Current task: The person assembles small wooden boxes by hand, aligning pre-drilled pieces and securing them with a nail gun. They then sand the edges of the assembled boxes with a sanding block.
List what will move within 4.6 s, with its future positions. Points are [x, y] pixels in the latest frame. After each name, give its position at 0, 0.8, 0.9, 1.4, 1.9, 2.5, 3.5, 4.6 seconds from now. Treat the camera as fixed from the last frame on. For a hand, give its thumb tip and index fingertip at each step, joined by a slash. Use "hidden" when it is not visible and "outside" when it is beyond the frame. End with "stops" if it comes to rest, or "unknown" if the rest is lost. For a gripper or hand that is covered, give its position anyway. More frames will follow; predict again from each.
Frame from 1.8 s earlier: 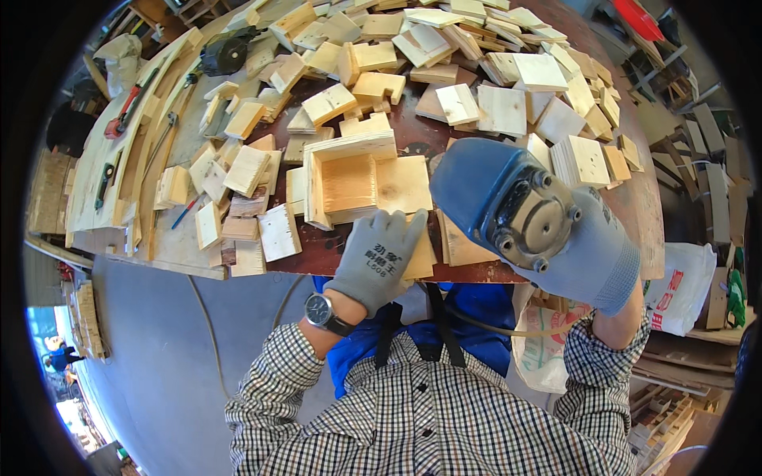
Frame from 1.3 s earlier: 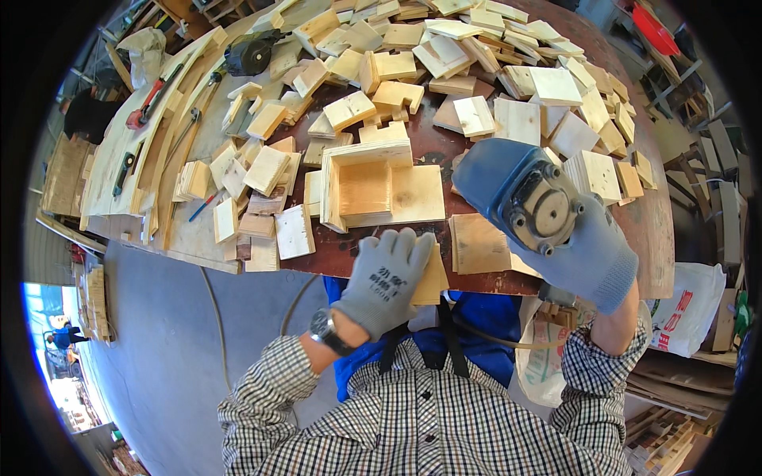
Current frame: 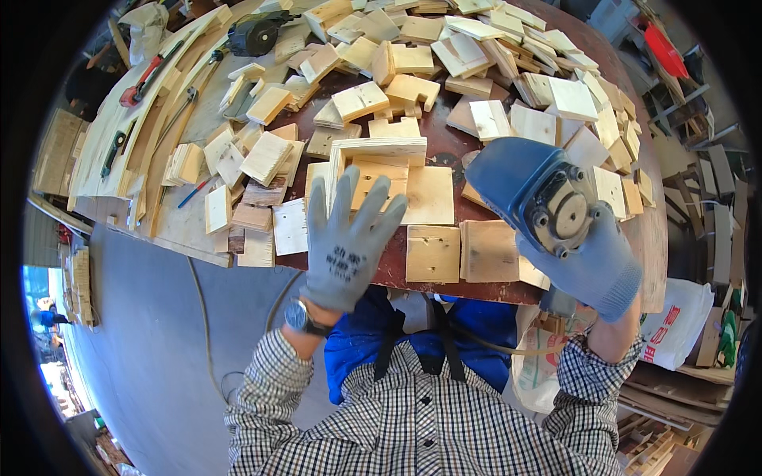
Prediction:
blue pneumatic nail gun: [536, 202] [528, 185] [525, 185] [497, 165] [438, 122] [424, 123] [423, 122] [380, 166]
left hand: [384, 229]/[395, 203] [372, 229]/[332, 181] [374, 228]/[330, 180] [379, 219]/[332, 179] [377, 221]/[334, 183] [370, 220]/[322, 187] [384, 220]/[337, 183] [385, 230]/[351, 189]
right hand: [527, 243]/[545, 207] [521, 226]/[529, 202] [520, 225]/[526, 201] [496, 203]/[500, 192] [436, 158]/[455, 155] [450, 154]/[459, 145] [428, 153]/[442, 148] [386, 200]/[420, 196]

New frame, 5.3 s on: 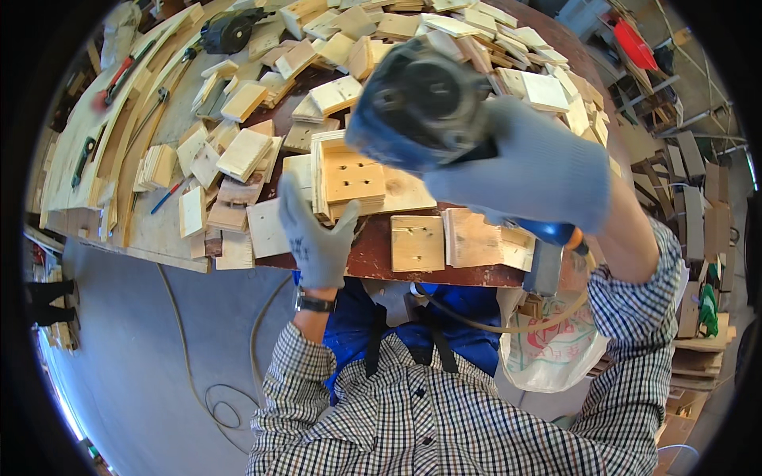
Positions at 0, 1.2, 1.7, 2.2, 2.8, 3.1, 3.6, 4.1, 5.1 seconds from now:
blue pneumatic nail gun: [441, 125] [559, 209] [552, 205] [546, 190] [540, 197] [545, 210] stops
square wood piece with small drilled holes: [418, 243] [350, 173] [348, 170] [347, 169] [343, 165] [344, 167] [323, 156] [342, 163] [353, 166]
left hand: [353, 203]/[298, 172] [346, 202]/[357, 153] [339, 206]/[347, 164] [342, 204]/[342, 162] [332, 203]/[340, 169] [330, 205]/[343, 172] [291, 170]/[293, 162] [313, 156]/[307, 145] [362, 197]/[345, 166]
right hand: [435, 181]/[450, 185] [543, 262]/[551, 209] [533, 249]/[547, 202] [527, 241]/[530, 191] [527, 243]/[530, 189] [535, 244]/[543, 191] [533, 250]/[542, 197] [539, 261]/[546, 209] [528, 252]/[536, 210]

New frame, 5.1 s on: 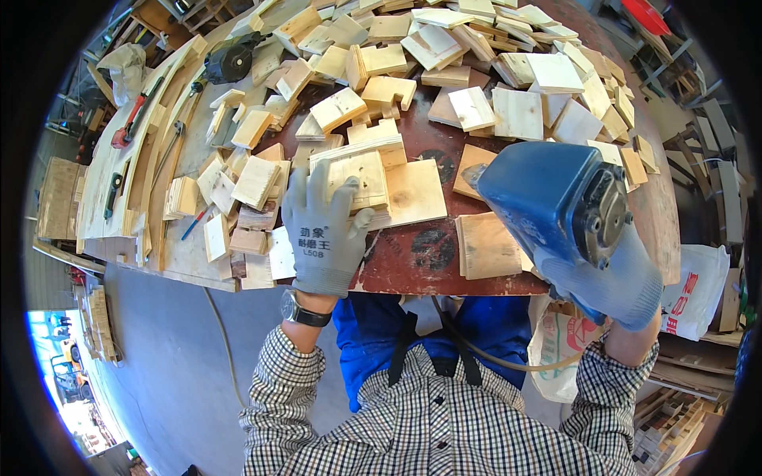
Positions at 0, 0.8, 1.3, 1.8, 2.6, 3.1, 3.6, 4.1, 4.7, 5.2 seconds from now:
blue pneumatic nail gun: [560, 214] [550, 205] [557, 208] [554, 207] [579, 220] [576, 221] [574, 222] [582, 217] [559, 204] [541, 197]
left hand: [369, 211]/[347, 183] [385, 219]/[351, 174] [350, 211]/[316, 156] [332, 173]/[383, 175] [355, 227]/[388, 189] [383, 214]/[390, 173] [377, 173]/[338, 137] [352, 226]/[341, 188] [356, 215]/[329, 179] [355, 223]/[338, 195]
right hand: [538, 264]/[549, 211] [545, 251]/[554, 202] [534, 258]/[540, 201] [538, 253]/[541, 210] [574, 276]/[578, 216] [564, 272]/[572, 219] [596, 279]/[596, 225] [560, 273]/[566, 212] [563, 265]/[574, 208] [550, 250]/[558, 193]

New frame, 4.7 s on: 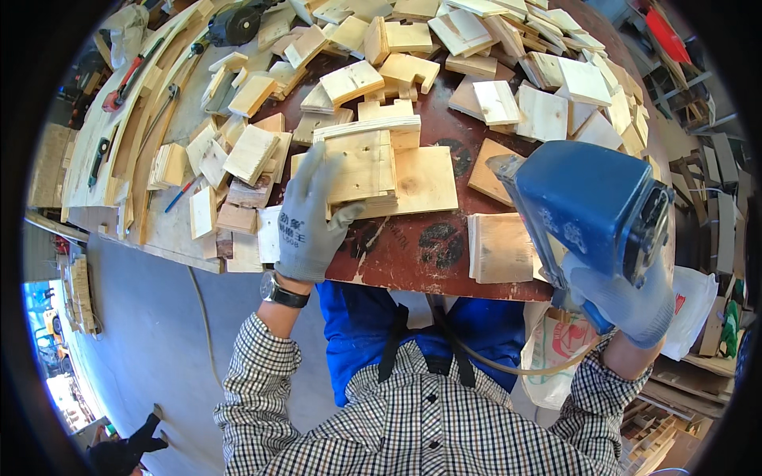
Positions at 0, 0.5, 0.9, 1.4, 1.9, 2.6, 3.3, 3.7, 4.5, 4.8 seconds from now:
blue pneumatic nail gun: [586, 219] [553, 198] [535, 192] [463, 154] [365, 110] [384, 89] [276, 169] [292, 152] [735, 311] [729, 328]
block of stacked plywood squares: [367, 196] [367, 196] [367, 196] [367, 196] [367, 196] [367, 196] [367, 196] [367, 196] [367, 196] [386, 181]
left hand: [365, 199]/[340, 157] [362, 208]/[348, 175] [357, 200]/[354, 145] [358, 196]/[359, 114] [360, 200]/[362, 121] [365, 200]/[366, 124] [365, 208]/[331, 149] [368, 206]/[345, 162] [341, 195]/[319, 128] [365, 197]/[369, 131]
right hand: [583, 281]/[598, 224] [576, 266]/[589, 208] [551, 257]/[557, 205] [510, 216]/[506, 176] [426, 151]/[452, 148] [439, 146]/[444, 136] [379, 198]/[414, 199] [394, 196]/[405, 185] [573, 262]/[546, 210] [667, 266]/[664, 255]

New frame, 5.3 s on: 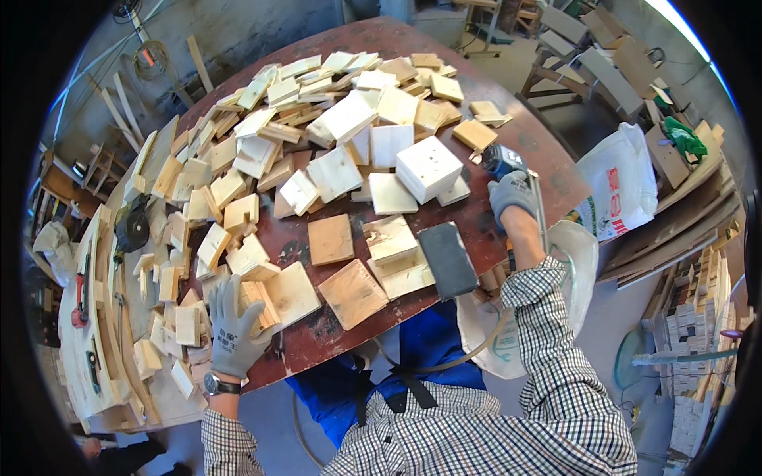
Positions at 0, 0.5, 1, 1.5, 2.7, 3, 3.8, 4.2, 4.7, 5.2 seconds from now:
blue pneumatic nail gun: [512, 188] [510, 181] [501, 199] stops
dark gray sanding block: [448, 259] [448, 259] [450, 252] [460, 235] [327, 365] [324, 362] [331, 370] [325, 383] [306, 406] [267, 371]
block of stacked plywood squares: [257, 307] [265, 334] [302, 363] [278, 376] [292, 394] [284, 391] [300, 420] [293, 405] [274, 392] [285, 411]
left hand: [272, 328]/[261, 304] [291, 356]/[239, 322] [323, 376]/[283, 330] [315, 400]/[250, 351] [339, 396]/[255, 376] [325, 392]/[242, 376] [296, 445]/[256, 401] [332, 420]/[300, 382] [254, 409]/[277, 366] [252, 409]/[264, 374]
right hand: [490, 182]/[517, 182] [487, 204]/[508, 174] [446, 278]/[464, 234] [469, 251]/[486, 210] [351, 410]/[328, 354] [347, 399]/[322, 341] [372, 380]/[334, 344] [363, 426]/[328, 367] [346, 428]/[304, 403] [300, 406]/[269, 368]

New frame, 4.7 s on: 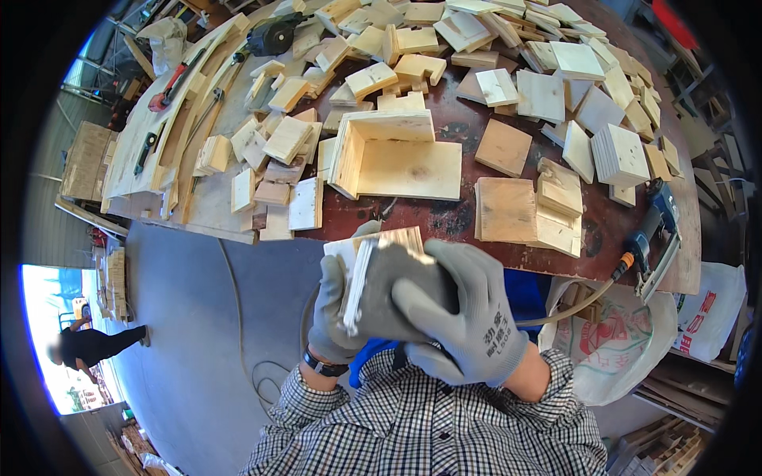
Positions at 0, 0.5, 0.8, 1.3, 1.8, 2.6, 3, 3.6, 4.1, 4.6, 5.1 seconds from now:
dark gray sanding block: [395, 292] [376, 224] [401, 169] [420, 160] [389, 294] [454, 229] [450, 257] [386, 252] [434, 213] [432, 246] [373, 269]
block of stacked plywood squares: [369, 252] [358, 281] [359, 271] [361, 286] [360, 244] [374, 292] [377, 280] [348, 300] [360, 290] [353, 271] [316, 252]
left hand: [313, 261]/[369, 230] [306, 261]/[346, 231] [298, 265]/[342, 232] [309, 267]/[372, 249] [308, 260]/[349, 233] [379, 340]/[333, 232] [409, 321]/[329, 238] [394, 320]/[286, 257] [397, 333]/[260, 253] [392, 300]/[277, 227] [384, 303]/[282, 221]
right hand: [415, 344]/[398, 286] [382, 287]/[381, 222] [406, 225]/[418, 155] [421, 224]/[427, 158] [398, 347]/[380, 295] [475, 267]/[466, 192] [442, 293]/[461, 230] [393, 300]/[414, 222] [425, 255]/[441, 183] [426, 310]/[435, 231] [391, 330]/[388, 254]

